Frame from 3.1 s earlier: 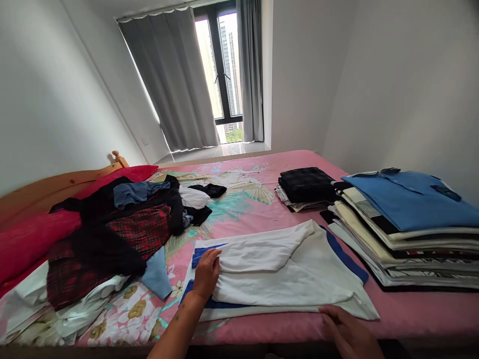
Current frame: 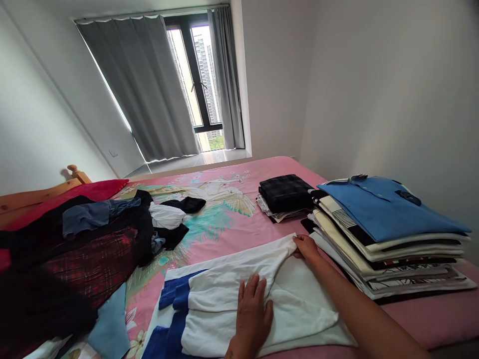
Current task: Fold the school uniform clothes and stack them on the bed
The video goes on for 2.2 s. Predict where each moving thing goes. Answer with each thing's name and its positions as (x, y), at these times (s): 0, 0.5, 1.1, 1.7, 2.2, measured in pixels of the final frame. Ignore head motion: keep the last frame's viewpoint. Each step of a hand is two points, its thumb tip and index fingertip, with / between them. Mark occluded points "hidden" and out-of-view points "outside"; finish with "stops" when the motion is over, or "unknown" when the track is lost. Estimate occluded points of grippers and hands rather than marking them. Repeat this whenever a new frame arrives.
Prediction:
white polo shirt with blue collar: (251, 297) (248, 302) (246, 304) (258, 304) (259, 309)
left hand: (267, 302)/(267, 281) (262, 302)/(264, 289) (261, 294)/(264, 294) (221, 297)/(212, 278) (155, 315)/(163, 302)
right hand: (291, 237)/(292, 239) (286, 266)/(273, 258) (279, 258)/(276, 259) (255, 285)/(255, 267) (218, 312)/(213, 291)

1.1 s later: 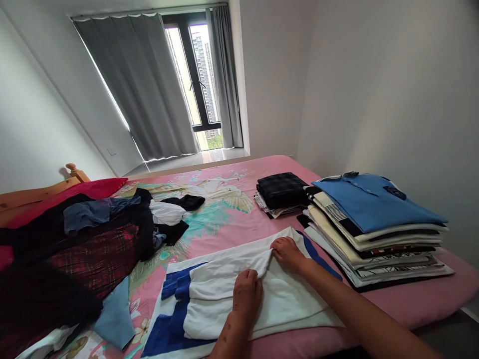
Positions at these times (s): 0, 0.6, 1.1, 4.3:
white polo shirt with blue collar: (244, 293) (255, 292) (255, 296) (269, 293)
left hand: (258, 283)/(261, 283) (220, 287)/(212, 270) (157, 305)/(165, 293) (224, 296)/(223, 276)
right hand: (275, 251)/(272, 252) (252, 275)/(252, 260) (217, 299)/(212, 282) unknown

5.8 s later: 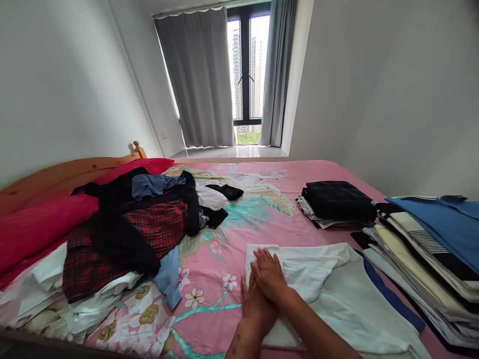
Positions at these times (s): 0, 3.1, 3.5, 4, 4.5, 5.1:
white polo shirt with blue collar: (329, 297) (358, 305) (359, 308) (362, 310) (353, 304) (362, 308)
left hand: (279, 294)/(273, 266) (357, 310)/(349, 284) (328, 348)/(347, 328) (345, 352)/(358, 335) (336, 354)/(356, 340) (327, 337)/(337, 315)
right hand: (255, 262)/(255, 252) (400, 319)/(368, 299) outside/(377, 348) unknown

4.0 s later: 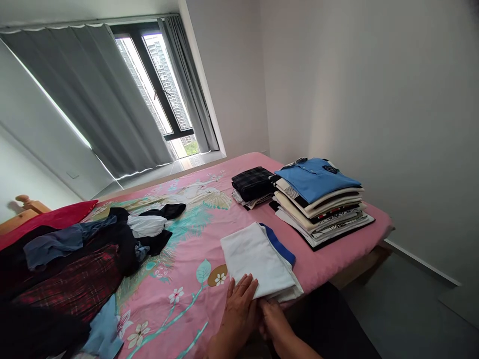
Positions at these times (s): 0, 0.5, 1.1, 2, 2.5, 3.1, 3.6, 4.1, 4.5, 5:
white polo shirt with blue collar: (260, 263) (260, 262) (260, 262) (259, 269) (256, 270) (253, 266) (215, 256) (232, 288) stops
left hand: (251, 300)/(260, 282) (251, 304)/(261, 286) (247, 297)/(250, 276) (251, 305)/(246, 280) (252, 314)/(233, 291) (235, 302)/(235, 287) (188, 298)/(199, 286) (202, 354)/(213, 337) (220, 308)/(227, 287) (224, 295)/(226, 281)

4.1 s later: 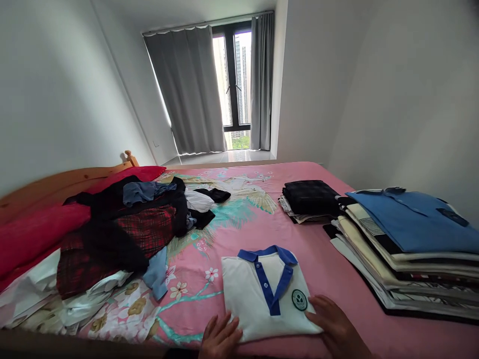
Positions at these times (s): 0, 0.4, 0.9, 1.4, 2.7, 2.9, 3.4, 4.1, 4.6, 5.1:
left hand: (228, 338)/(242, 330) (257, 308)/(268, 291) (261, 297)/(266, 283) (263, 288)/(267, 286) (263, 292)/(266, 286) (265, 291)/(267, 286) (266, 288)/(267, 289) (265, 288)/(263, 285) (266, 290)/(265, 286) (259, 272)/(259, 270)
right hand: (323, 322)/(307, 314) (294, 303)/(285, 291) (271, 291)/(273, 286) (272, 285)/(273, 289) (277, 290)/(270, 289) (277, 291)/(271, 288) (276, 289)/(272, 290) (274, 289)/(272, 292) (271, 280)/(273, 287) (274, 270)/(273, 268)

